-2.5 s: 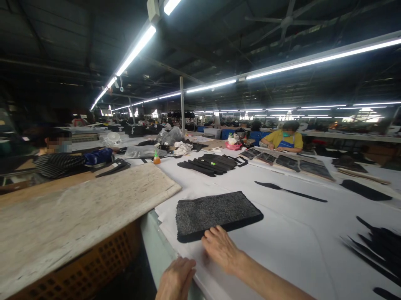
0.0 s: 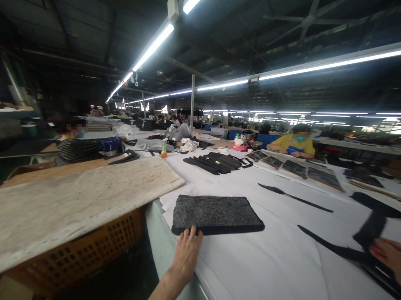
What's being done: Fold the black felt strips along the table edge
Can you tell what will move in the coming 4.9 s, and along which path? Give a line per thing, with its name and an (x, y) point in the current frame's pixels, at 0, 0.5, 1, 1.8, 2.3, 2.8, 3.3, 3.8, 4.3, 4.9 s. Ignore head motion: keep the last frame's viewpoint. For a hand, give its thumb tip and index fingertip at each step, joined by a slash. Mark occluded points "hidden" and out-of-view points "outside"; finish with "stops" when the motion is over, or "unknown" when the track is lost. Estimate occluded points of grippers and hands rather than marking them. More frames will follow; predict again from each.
black felt strip: (367, 242) (278, 265) (248, 256) (247, 257) (247, 257) (246, 258) (246, 261) (239, 256) (233, 258) (211, 267)
left hand: (187, 246)/(200, 233) (214, 232)/(217, 245) (198, 266)/(207, 248) (196, 258)/(205, 250) (196, 260)/(199, 265) (195, 267)/(198, 272) (178, 272)/(198, 260) (185, 253)/(186, 265) (186, 262)/(183, 276) (163, 278)/(157, 295)
right hand: (371, 236)/(371, 234) (246, 244)/(243, 249) (231, 264)/(225, 270) (214, 254)/(212, 261) (213, 260)/(212, 265) (214, 265)/(212, 267) (218, 264)/(209, 262) (204, 265)/(199, 266) (214, 261)/(211, 265) (226, 260)/(221, 266)

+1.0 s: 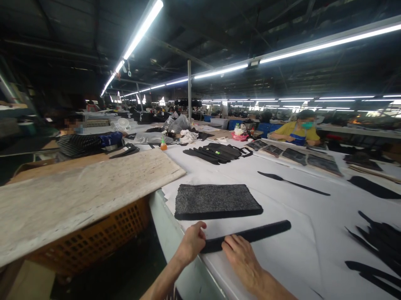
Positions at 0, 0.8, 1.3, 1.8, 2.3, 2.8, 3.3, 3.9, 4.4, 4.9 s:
black felt strip: (246, 237) (244, 238) (245, 237) (244, 238) (243, 241) (237, 237) (232, 239) (211, 248) (194, 259) (185, 263)
left hand: (200, 247)/(208, 232) (197, 240)/(205, 233) (197, 242)/(200, 246) (196, 248)/(199, 252) (181, 253)/(199, 242) (187, 236)/(188, 247) (188, 244)/(186, 256) (168, 258)/(163, 273) (148, 279)/(144, 291) (156, 265)/(155, 269)
right hand: (230, 244)/(224, 249) (214, 236)/(212, 243) (213, 241)/(212, 246) (214, 245)/(212, 247) (218, 245)/(209, 243) (205, 246)/(201, 247) (214, 242)/(211, 246) (225, 241)/(221, 246) (221, 242)/(219, 249) (206, 248)/(205, 254)

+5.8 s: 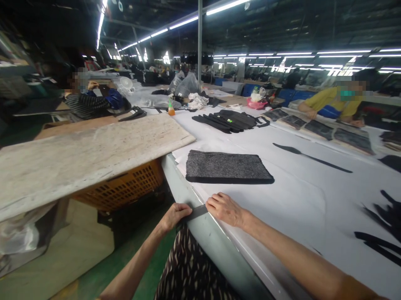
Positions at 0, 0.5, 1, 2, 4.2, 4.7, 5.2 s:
black felt strip: (194, 214) (186, 219) (182, 219) (220, 214) hidden hidden hidden
left hand: (194, 210)/(188, 219) (189, 214)/(183, 224) (185, 215)/(180, 227) (214, 212)/(215, 217) unknown
right hand: (212, 205)/(212, 209) (219, 204)/(217, 208) (221, 201)/(215, 204) (230, 208)/(224, 206) outside/(390, 224) (346, 213)/(335, 213) (206, 191)/(202, 188)

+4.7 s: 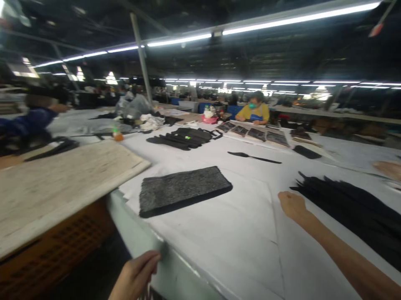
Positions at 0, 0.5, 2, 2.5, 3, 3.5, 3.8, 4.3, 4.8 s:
black felt strip: hidden hidden (231, 185) (228, 194) (224, 205) (219, 219) (219, 218) (214, 217) (215, 217)
right hand: (284, 200)/(279, 203) (167, 227)/(163, 224) (230, 176)/(229, 177) unknown

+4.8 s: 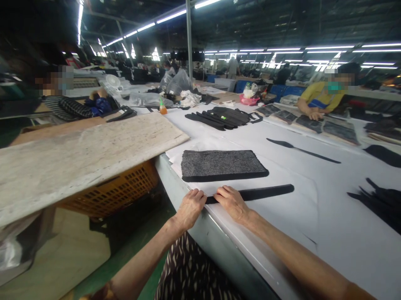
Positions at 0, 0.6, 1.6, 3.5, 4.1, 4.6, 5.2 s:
black felt strip: (246, 195) (245, 195) (237, 197) (193, 217) (201, 214) (194, 218) (189, 220)
left hand: (201, 202)/(204, 204) (196, 204)/(205, 200) (191, 195)/(190, 209) (166, 212)/(167, 217) (205, 209)/(198, 218) (200, 211)/(193, 221) (191, 215)/(184, 225)
right hand: (217, 198)/(217, 202) (217, 200)/(212, 199) (205, 202)/(200, 202) (211, 207)/(210, 211) (220, 203)/(221, 207) (216, 206)/(217, 210) (216, 205)/(215, 209)

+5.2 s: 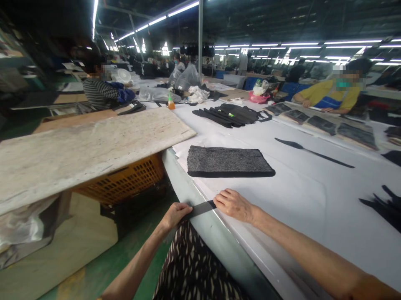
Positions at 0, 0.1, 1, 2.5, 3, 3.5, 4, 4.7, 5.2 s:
black felt strip: hidden hidden hidden hidden hidden hidden hidden (232, 174) (298, 169)
left hand: (195, 208)/(187, 217) (191, 210)/(183, 220) (185, 214)/(177, 225) (193, 203)/(189, 212) (190, 208)/(189, 218) (198, 201)/(198, 212) (206, 198)/(208, 204) (202, 186)/(207, 183) (196, 181)/(208, 173)

